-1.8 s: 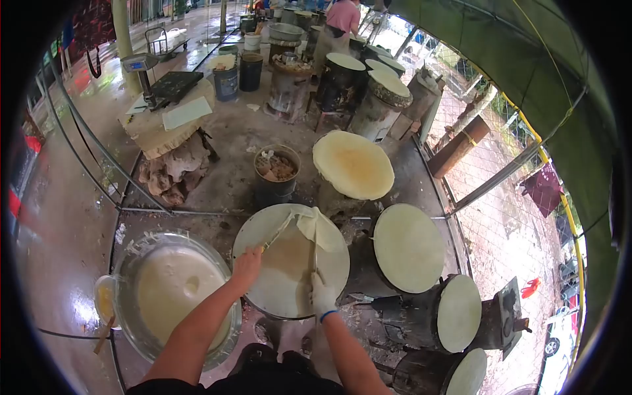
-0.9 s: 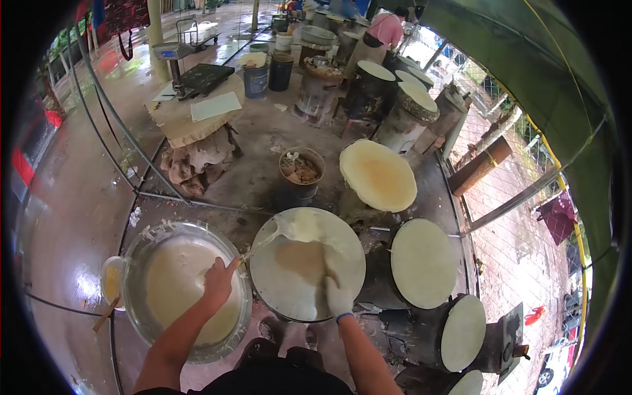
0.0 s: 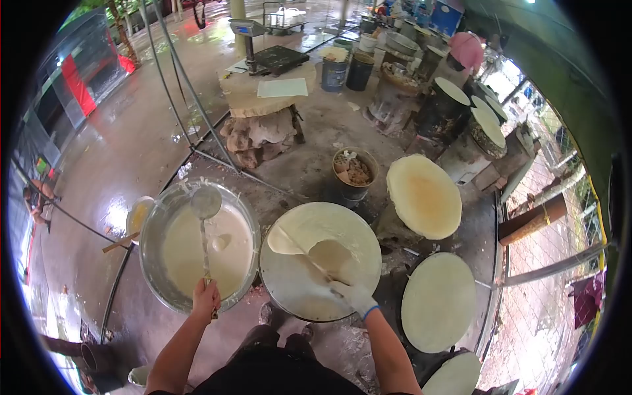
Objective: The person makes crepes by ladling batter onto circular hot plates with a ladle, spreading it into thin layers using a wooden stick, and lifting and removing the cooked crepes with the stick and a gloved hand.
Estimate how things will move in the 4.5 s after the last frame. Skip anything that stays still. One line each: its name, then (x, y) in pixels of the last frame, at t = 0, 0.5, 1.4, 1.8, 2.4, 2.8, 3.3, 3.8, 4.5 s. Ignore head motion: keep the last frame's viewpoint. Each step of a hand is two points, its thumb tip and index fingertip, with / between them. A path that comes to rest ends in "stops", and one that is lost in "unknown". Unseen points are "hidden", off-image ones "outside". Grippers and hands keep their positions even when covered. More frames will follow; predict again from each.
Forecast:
long-handled metal ladle: (205, 247) (188, 293) (190, 313) (161, 306) (148, 303) (175, 327) (240, 357) (246, 348) (237, 334)
flat wooden spreading stick: (314, 264) (348, 265) (329, 300) (260, 322) (273, 329) (283, 334) (348, 325) (369, 312) (363, 324)
left hand: (215, 281)/(213, 285) (206, 322)/(204, 324) (200, 343)/(200, 339) (163, 331)/(161, 333) (146, 331)/(149, 333) (176, 358)/(178, 358) (239, 389)/(243, 387) (241, 379)/(248, 378) (226, 365)/(229, 363)
right hand: (334, 279)/(331, 276) (348, 271)/(346, 272) (344, 305)/(339, 303) (258, 326)/(256, 323) (261, 332)/(262, 328) (282, 348)/(286, 341) (347, 348)/(348, 343) (370, 327)/(375, 320) (353, 333)/(358, 323)

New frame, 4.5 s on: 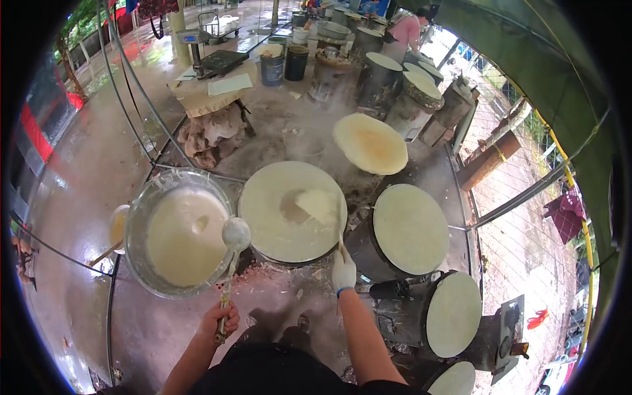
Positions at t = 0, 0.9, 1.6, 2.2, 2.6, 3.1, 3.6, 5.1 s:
long-handled metal ladle: (231, 270) (271, 276) (265, 244) (251, 262) (321, 335) outside outside outside
flat wooden spreading stick: (342, 242) (336, 211) (327, 252) (298, 271) outside outside outside outside
left hand: (227, 307)/(230, 306) (274, 312)/(274, 312) (274, 274)/(270, 277) (249, 288)/(245, 288) (297, 353)/(296, 348) outside outside outside
right hand: (335, 252)/(338, 245) (341, 223)/(343, 217) (327, 271)/(325, 265) (302, 287)/(306, 278) outside outside outside outside

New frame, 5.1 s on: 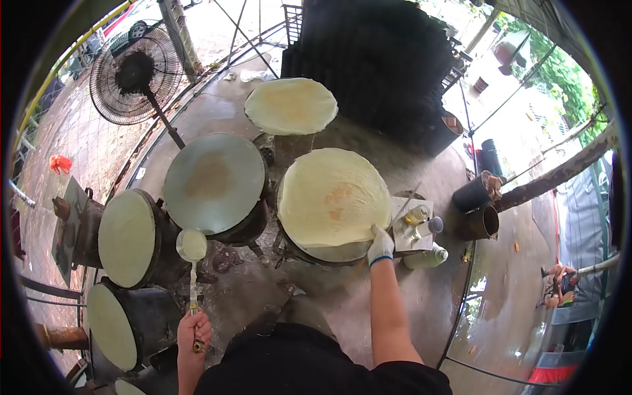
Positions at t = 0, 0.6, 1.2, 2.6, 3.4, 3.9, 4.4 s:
long-handled metal ladle: (194, 281) (177, 289) (172, 275) outside outside outside outside
flat wooden spreading stick: (395, 217) (356, 74) (281, 89) outside outside outside outside
thin round crepe with browned centre: (334, 197) (307, 145) (293, 81) hidden hidden hidden hidden
left hand: (199, 312)/(198, 310) (190, 320)/(189, 317) (187, 300)/(187, 300) outside outside outside outside
right hand: (373, 226)/(374, 222) (343, 111)/(345, 110) (290, 88)/(291, 86) outside outside outside outside

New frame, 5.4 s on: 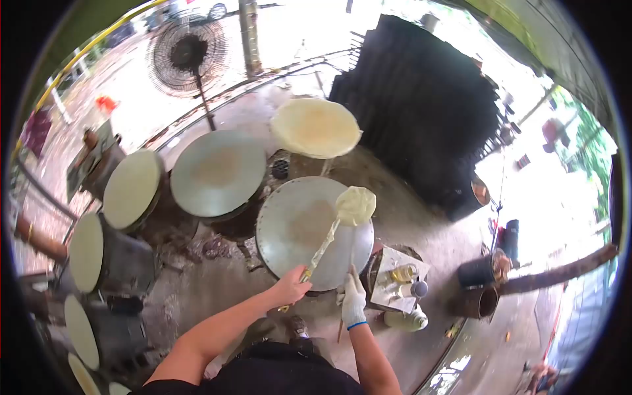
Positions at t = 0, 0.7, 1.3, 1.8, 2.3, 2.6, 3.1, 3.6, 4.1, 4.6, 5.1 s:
long-handled metal ladle: (327, 242) (314, 207) (294, 191) (276, 198) (253, 199) (236, 200) (248, 240) (264, 279) (259, 278) (171, 267) (149, 282)
flat wooden spreading stick: (350, 276) (346, 267) (339, 250) (326, 234) (311, 230) (314, 227) (316, 249) (354, 240) (323, 270) (259, 280) (273, 295)
left hand: (311, 285)/(310, 279) (283, 225)/(287, 218) (253, 207)/(266, 195) (234, 212)/(247, 201) (228, 238)/(226, 232) (237, 247)/(234, 249) (245, 285)/(237, 282) (254, 327)/(247, 323) (242, 325)/(235, 320) (170, 319)/(169, 314) (148, 324)/(150, 321)
right hand: (349, 276)/(352, 268) (336, 274)/(343, 271) (334, 256)/(338, 252) (322, 240)/(328, 235) (320, 245)/(319, 242) (325, 242)/(323, 237) (340, 257)/(335, 256) (352, 240)/(347, 239) (335, 283)/(330, 277) (254, 283)/(256, 281) (267, 294)/(268, 291)

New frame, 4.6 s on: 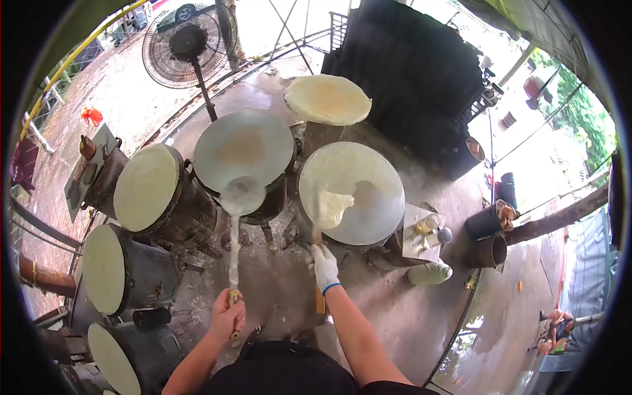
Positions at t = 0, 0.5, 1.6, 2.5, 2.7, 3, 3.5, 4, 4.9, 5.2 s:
long-handled metal ladle: (235, 242) (204, 270) (351, 283) (345, 267) (350, 269) (356, 272) (348, 229) (374, 231) (254, 134) (239, 121)
flat wooden spreading stick: (318, 242) (336, 253) (394, 260) (399, 225) (390, 222) (395, 223) (403, 244) (387, 234) (277, 168) (264, 149)
left hand: (243, 303)/(240, 297) (211, 320)/(212, 316) (360, 323)/(359, 318) (344, 305)/(342, 304) (350, 302)/(348, 305) (357, 304)/(355, 308) (356, 263)/(350, 262) (376, 268)/(372, 272) (241, 157)/(240, 153) (219, 144)/(221, 140)
right hand: (316, 245)/(313, 244) (331, 253)/(328, 251) (399, 270)/(397, 267) (400, 236)/(398, 229) (394, 232)/(393, 225) (397, 230)/(392, 226) (403, 254)/(396, 251) (392, 246)/(390, 238) (275, 181)/(283, 175) (263, 157)/(268, 158)

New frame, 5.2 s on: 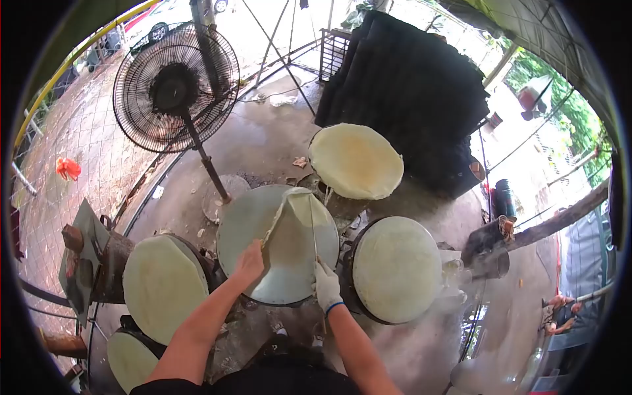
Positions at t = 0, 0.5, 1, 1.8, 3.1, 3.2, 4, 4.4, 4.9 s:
long-handled metal ladle: (275, 219) (246, 218) (226, 234) (184, 246) (193, 350) (202, 355) (170, 383) (164, 389) outside
flat wooden spreading stick: (316, 255) (318, 255) (280, 242) (286, 244) (306, 221) (288, 262) (244, 331) (247, 334) (301, 330)
left hand: (258, 253)/(257, 246) (229, 250)/(225, 241) (198, 270)/(203, 251) (206, 293)/(203, 292) (230, 372)/(227, 371) (235, 376)/(232, 375) outside outside outside
right hand: (320, 269)/(322, 263) (312, 264)/(315, 258) (285, 256)/(285, 250) (299, 249)/(297, 245) (314, 225)/(312, 229) (311, 255)/(309, 259) (245, 334)/(242, 333) (243, 336)/(245, 328) (297, 331)/(293, 332)

